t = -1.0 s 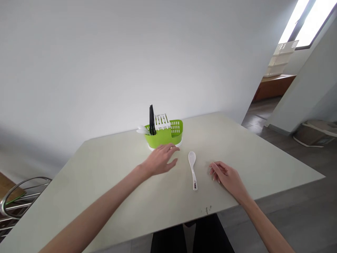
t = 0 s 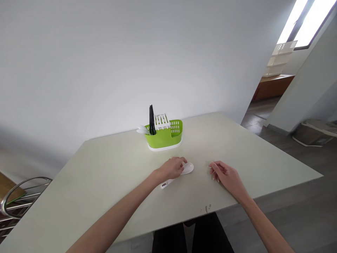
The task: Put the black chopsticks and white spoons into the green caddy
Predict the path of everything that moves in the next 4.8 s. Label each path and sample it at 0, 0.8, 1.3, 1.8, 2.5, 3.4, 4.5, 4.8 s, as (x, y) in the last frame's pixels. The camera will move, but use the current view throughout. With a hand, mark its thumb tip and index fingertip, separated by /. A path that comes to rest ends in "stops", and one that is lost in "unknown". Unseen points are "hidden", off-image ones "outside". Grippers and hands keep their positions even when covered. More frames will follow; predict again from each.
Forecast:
white soup spoon: (179, 174) (158, 174) (136, 123) (144, 132) (145, 132) hidden hidden hidden
green utensil caddy: (164, 136) (164, 136) (164, 136) (164, 136) (164, 136) (159, 138) (179, 132) (181, 130)
left hand: (183, 168)/(187, 165) (164, 160)/(160, 164) (128, 120)/(126, 119) (143, 133)/(144, 132) (139, 145)/(135, 140) (133, 157)/(129, 161) (123, 161)/(118, 166) (121, 162)/(117, 167)
right hand: (212, 163)/(210, 169) (212, 163)/(210, 169) (212, 163)/(210, 169) (212, 163)/(210, 169) (211, 163)/(210, 170) (178, 152)/(174, 138) (199, 144)/(194, 132) (199, 145)/(196, 130)

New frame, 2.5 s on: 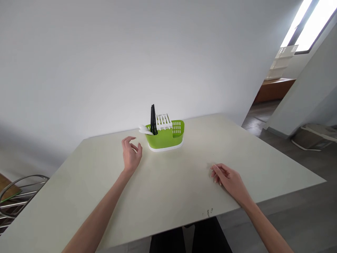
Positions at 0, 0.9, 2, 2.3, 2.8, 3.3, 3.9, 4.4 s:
green utensil caddy: (165, 137) (161, 138) (180, 132) (182, 131) (178, 131) stops
left hand: (140, 144)/(136, 139) (133, 156)/(129, 161) (122, 161)/(117, 165) (121, 162)/(116, 166) (124, 162)/(120, 166) (129, 166)/(127, 169) stops
right hand: (213, 165)/(212, 172) (179, 152)/(176, 138) (200, 145)/(195, 133) (200, 146)/(197, 131) (172, 161)/(174, 151) (160, 160)/(162, 153) stops

